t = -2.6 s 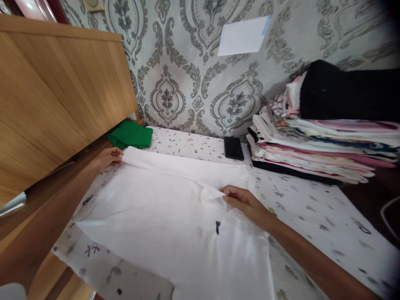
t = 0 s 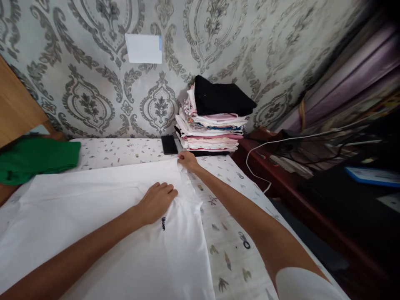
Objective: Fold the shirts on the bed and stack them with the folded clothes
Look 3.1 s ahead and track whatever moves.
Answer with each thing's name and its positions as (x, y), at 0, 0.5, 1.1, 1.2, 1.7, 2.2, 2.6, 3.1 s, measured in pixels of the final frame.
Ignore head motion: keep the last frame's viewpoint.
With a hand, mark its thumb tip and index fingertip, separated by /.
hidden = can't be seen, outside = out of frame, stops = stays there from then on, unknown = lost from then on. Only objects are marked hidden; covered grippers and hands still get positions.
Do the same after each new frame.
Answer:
white T-shirt with small dark logo: (112, 242) (115, 247) (118, 248) (119, 252) (119, 248) (115, 244) (115, 244) (111, 238)
left hand: (166, 198)/(172, 202) (167, 203)/(174, 203) (139, 203)/(140, 198) (143, 210)/(144, 200) (131, 203)/(139, 196) (89, 231)/(93, 214) (4, 244)/outside (6, 256)/(37, 234)
right hand: (180, 160)/(177, 159) (183, 158)/(178, 156) (164, 213)/(159, 204) (169, 210)/(163, 205) (181, 202)/(175, 202) (168, 217)/(165, 214) (59, 240)/(54, 240) (26, 199)/(47, 183)

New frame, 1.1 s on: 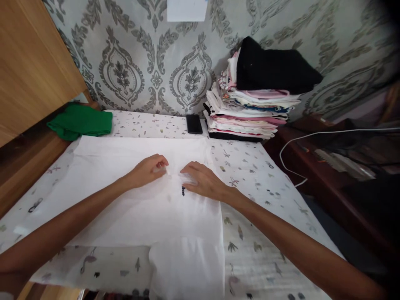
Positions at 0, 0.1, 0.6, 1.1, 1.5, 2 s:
white T-shirt with small dark logo: (147, 200) (147, 203) (147, 201) (143, 198) (143, 198) (139, 193)
left hand: (165, 170)/(166, 166) (168, 176)/(169, 169) (158, 169)/(164, 165) (124, 184)/(126, 173) (68, 180)/(63, 182) (72, 187)/(88, 179)
right hand: (185, 182)/(181, 175) (190, 181)/(185, 177) (204, 176)/(197, 176) (191, 185)/(188, 183) (106, 183)/(102, 182) (79, 152)/(91, 143)

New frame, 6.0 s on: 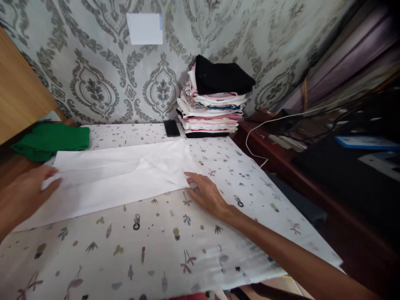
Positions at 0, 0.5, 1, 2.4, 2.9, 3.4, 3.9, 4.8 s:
white T-shirt with small dark logo: (119, 179) (115, 173) (119, 171) (130, 179) (131, 181) (123, 172) (126, 171) (134, 177)
right hand: (190, 188)/(185, 174) (197, 182)/(192, 174) (199, 183)/(194, 173) (172, 148)/(172, 148) (175, 146)/(174, 147) (201, 185)/(203, 191) (204, 185)/(203, 182) (163, 171)/(163, 160)

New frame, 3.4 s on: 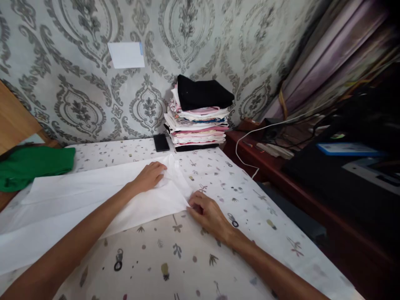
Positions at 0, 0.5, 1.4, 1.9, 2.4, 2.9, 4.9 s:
white T-shirt with small dark logo: (106, 196) (108, 195) (120, 200) (120, 200) (118, 197) (114, 202) (99, 200)
left hand: (162, 174)/(167, 172) (160, 168)/(163, 162) (133, 174)/(132, 164) (65, 175)/(71, 171) (47, 177)/(47, 177) (90, 203)/(102, 196) (58, 190)/(59, 186)
right hand: (189, 206)/(191, 213) (192, 205)/(190, 202) (150, 192)/(150, 178) (135, 176)/(138, 167) (135, 176)/(139, 167) (110, 182)/(108, 186) (106, 183)/(106, 187)

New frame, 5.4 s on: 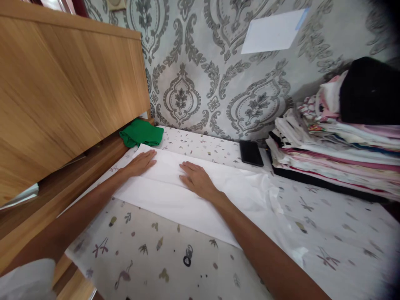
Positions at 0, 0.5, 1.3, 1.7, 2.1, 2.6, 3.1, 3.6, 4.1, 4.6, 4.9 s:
white T-shirt with small dark logo: (191, 197) (191, 197) (191, 197) (191, 197) (193, 197) (191, 195) (191, 197) (184, 192) (179, 191) stops
left hand: (152, 157)/(154, 151) (160, 164)/(160, 154) (143, 178)/(147, 164) (219, 203)/(222, 183) (257, 214)/(252, 193) (228, 165)/(226, 168) (189, 159)/(190, 159) (117, 177)/(112, 177) (118, 177)/(109, 183) (117, 173)/(119, 168) (117, 170)/(116, 172)
right hand: (182, 175)/(180, 168) (182, 171)/(182, 162) (235, 202)/(228, 185) (299, 235)/(297, 223) (280, 227)/(284, 220) (289, 213)/(284, 212) (283, 213)/(273, 210) (181, 167)/(177, 165) (142, 149)/(144, 149) (139, 151)/(138, 147) (140, 150)/(138, 146)

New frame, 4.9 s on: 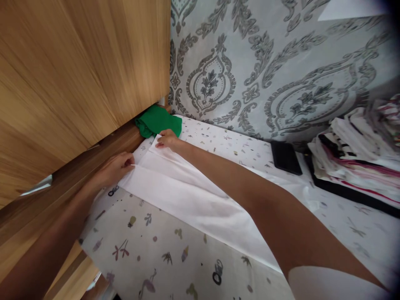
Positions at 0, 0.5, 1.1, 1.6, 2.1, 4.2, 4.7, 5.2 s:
white T-shirt with small dark logo: (201, 197) (203, 197) (233, 204) (240, 210) (239, 210) (274, 219) (284, 237) (278, 234)
left hand: (134, 165)/(132, 166) (134, 171)/(128, 172) (160, 179)/(156, 179) (206, 222)/(214, 225) (216, 225)/(220, 229) (222, 142)/(215, 138) (323, 172)/(317, 167) (327, 183)/(328, 185)
right hand: (157, 142)/(156, 138) (155, 142)/(155, 138) (178, 130)/(180, 130) (220, 159)/(221, 153) (229, 164)/(230, 160) (210, 231)/(214, 238) outside outside

